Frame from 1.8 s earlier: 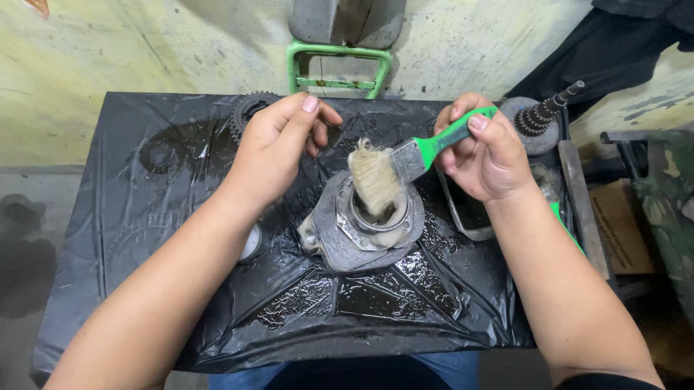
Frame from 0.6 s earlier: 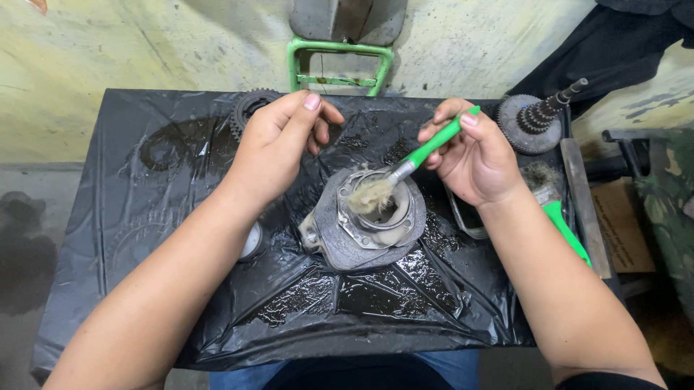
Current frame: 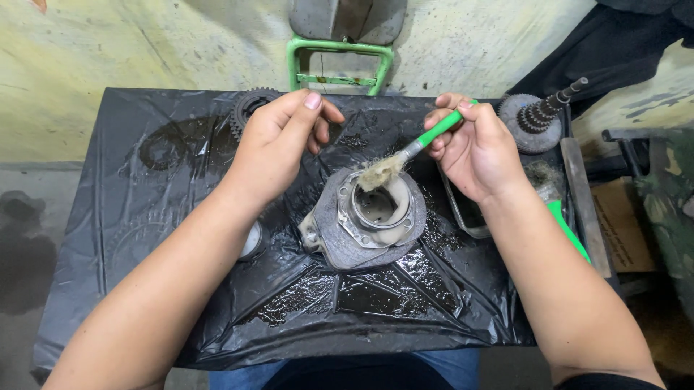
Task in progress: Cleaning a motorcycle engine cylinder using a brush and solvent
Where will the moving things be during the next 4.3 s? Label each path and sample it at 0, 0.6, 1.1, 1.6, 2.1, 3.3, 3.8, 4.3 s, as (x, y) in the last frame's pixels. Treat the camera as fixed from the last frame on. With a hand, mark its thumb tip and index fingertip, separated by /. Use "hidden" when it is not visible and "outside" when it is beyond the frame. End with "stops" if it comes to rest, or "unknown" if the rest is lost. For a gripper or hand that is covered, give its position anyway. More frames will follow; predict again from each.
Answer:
green-handled paintbrush with pale bristles: (419, 144) (428, 138) (430, 135) (440, 123) (439, 128) (457, 131) (446, 162) (455, 173)
left hand: (314, 98)/(339, 118) (314, 98)/(338, 118) (316, 98)/(340, 119) (315, 98)/(339, 119) (317, 100)/(339, 117) (316, 100)/(330, 97) (318, 103)/(332, 103) (319, 105)/(334, 109)
right hand: (461, 105)/(441, 99) (470, 99)/(452, 95) (474, 97)/(457, 94) (489, 90)/(474, 89) (499, 82)/(481, 98) (525, 83)/(508, 100) (502, 89)/(483, 117) (494, 93)/(479, 122)

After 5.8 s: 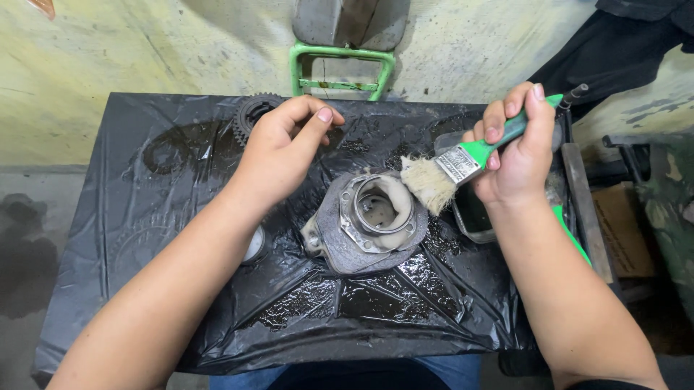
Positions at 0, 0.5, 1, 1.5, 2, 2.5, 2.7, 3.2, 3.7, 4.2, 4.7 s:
green-handled paintbrush with pale bristles: (477, 154) (457, 163) (467, 160) (441, 174) (428, 181) (427, 190) (434, 193) (468, 187) (472, 210) (444, 211) (451, 220)
right hand: (539, 85)/(515, 107) (519, 96)/(495, 119) (550, 101)/(508, 121) (523, 114)/(480, 139) (498, 122)/(464, 146) (488, 132)/(463, 159) (485, 129)/(465, 161) (510, 107)/(497, 139) (493, 128)/(488, 161) (472, 146)/(466, 176) (483, 154)/(471, 186)

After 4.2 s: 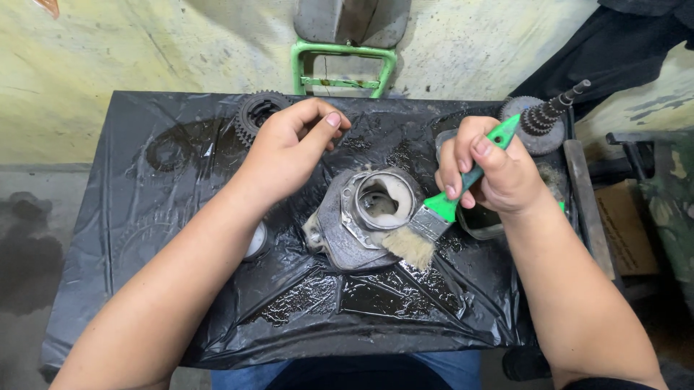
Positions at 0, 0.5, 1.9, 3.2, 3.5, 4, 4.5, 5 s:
green-handled paintbrush with pale bristles: (444, 206) (451, 215) (474, 169) (462, 167) (461, 165) (455, 163) (468, 178) (448, 161)
right hand: (472, 141)/(466, 171) (482, 149)/(471, 182) (522, 98)/(509, 128) (497, 95)/(483, 120) (503, 93)/(484, 119) (453, 128)/(451, 137) (451, 147)/(450, 165) (444, 135)/(449, 163)

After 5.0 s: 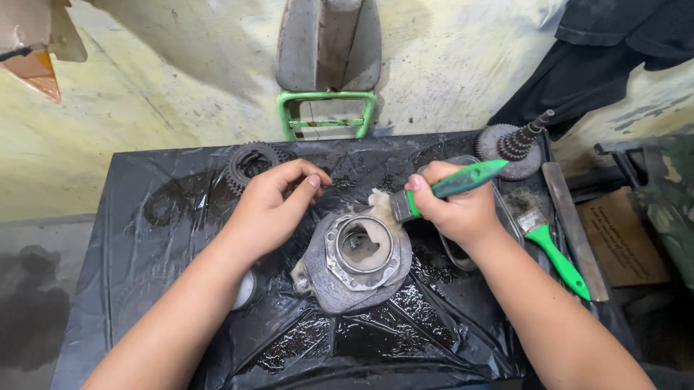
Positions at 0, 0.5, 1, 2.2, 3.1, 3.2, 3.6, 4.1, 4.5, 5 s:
green-handled paintbrush with pale bristles: (421, 202) (425, 215) (418, 200) (407, 283) (400, 316) (377, 334) (407, 310) (407, 306) (372, 340) (378, 338)
left hand: (313, 178)/(328, 181) (317, 179)/(331, 181) (313, 177)/(328, 179) (316, 194)/(320, 196) (316, 196)/(320, 197) (316, 197)/(320, 198) stops
right hand: (414, 178)/(423, 203) (411, 188)/(420, 208) (412, 171)/(412, 194) (396, 258)/(429, 281) (393, 302)/(425, 316) (365, 338)/(365, 322) (403, 299)/(421, 310) (405, 294)/(406, 290) (362, 357)/(362, 323) (371, 354)/(367, 322)

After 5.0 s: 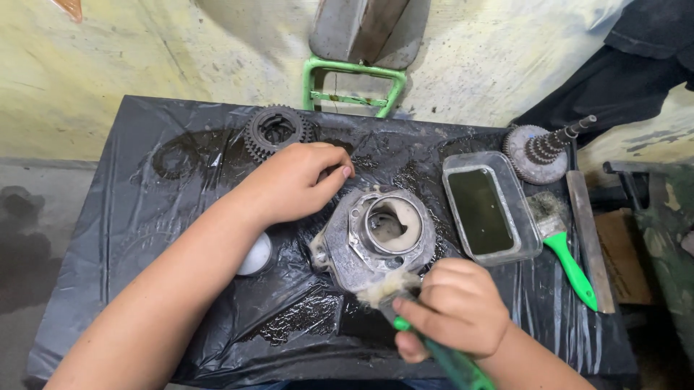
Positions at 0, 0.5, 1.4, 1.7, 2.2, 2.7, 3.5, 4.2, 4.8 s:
green-handled paintbrush with pale bristles: (408, 323) (453, 285) (451, 285) (427, 309) (461, 283) (447, 294) (458, 288) (411, 320) (382, 333)
right hand: (400, 338)/(396, 305) (435, 287)/(430, 278) (446, 278)/(446, 278) (415, 320)/(413, 288) (447, 274)/(454, 274) (437, 283)/(440, 282) (453, 276)/(448, 272) (395, 323)/(394, 298) (360, 327)/(370, 308)

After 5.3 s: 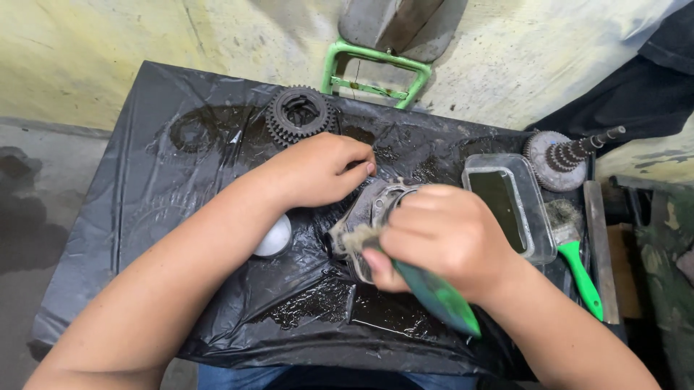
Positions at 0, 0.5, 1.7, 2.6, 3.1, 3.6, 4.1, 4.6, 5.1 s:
green-handled paintbrush with pale bristles: (396, 263) (363, 241) (347, 265) (422, 137) (452, 160) (460, 161) (462, 158) (448, 156) (428, 164)
left hand: (372, 170)/(368, 176) (368, 169)/(368, 176) (362, 145)/(369, 152) (346, 116)/(353, 124) (352, 125)/(359, 133) (357, 130)/(363, 139) (359, 134)/(363, 143) (363, 141)/(362, 149) (365, 143)/(363, 151)
right hand: (365, 246)/(399, 249) (335, 208)/(374, 230) (314, 252)/(356, 262) (404, 127)/(441, 156) (434, 148)/(465, 173) (449, 152)/(485, 171) (446, 146)/(489, 176) (434, 141)/(474, 174) (408, 154)/(428, 171)

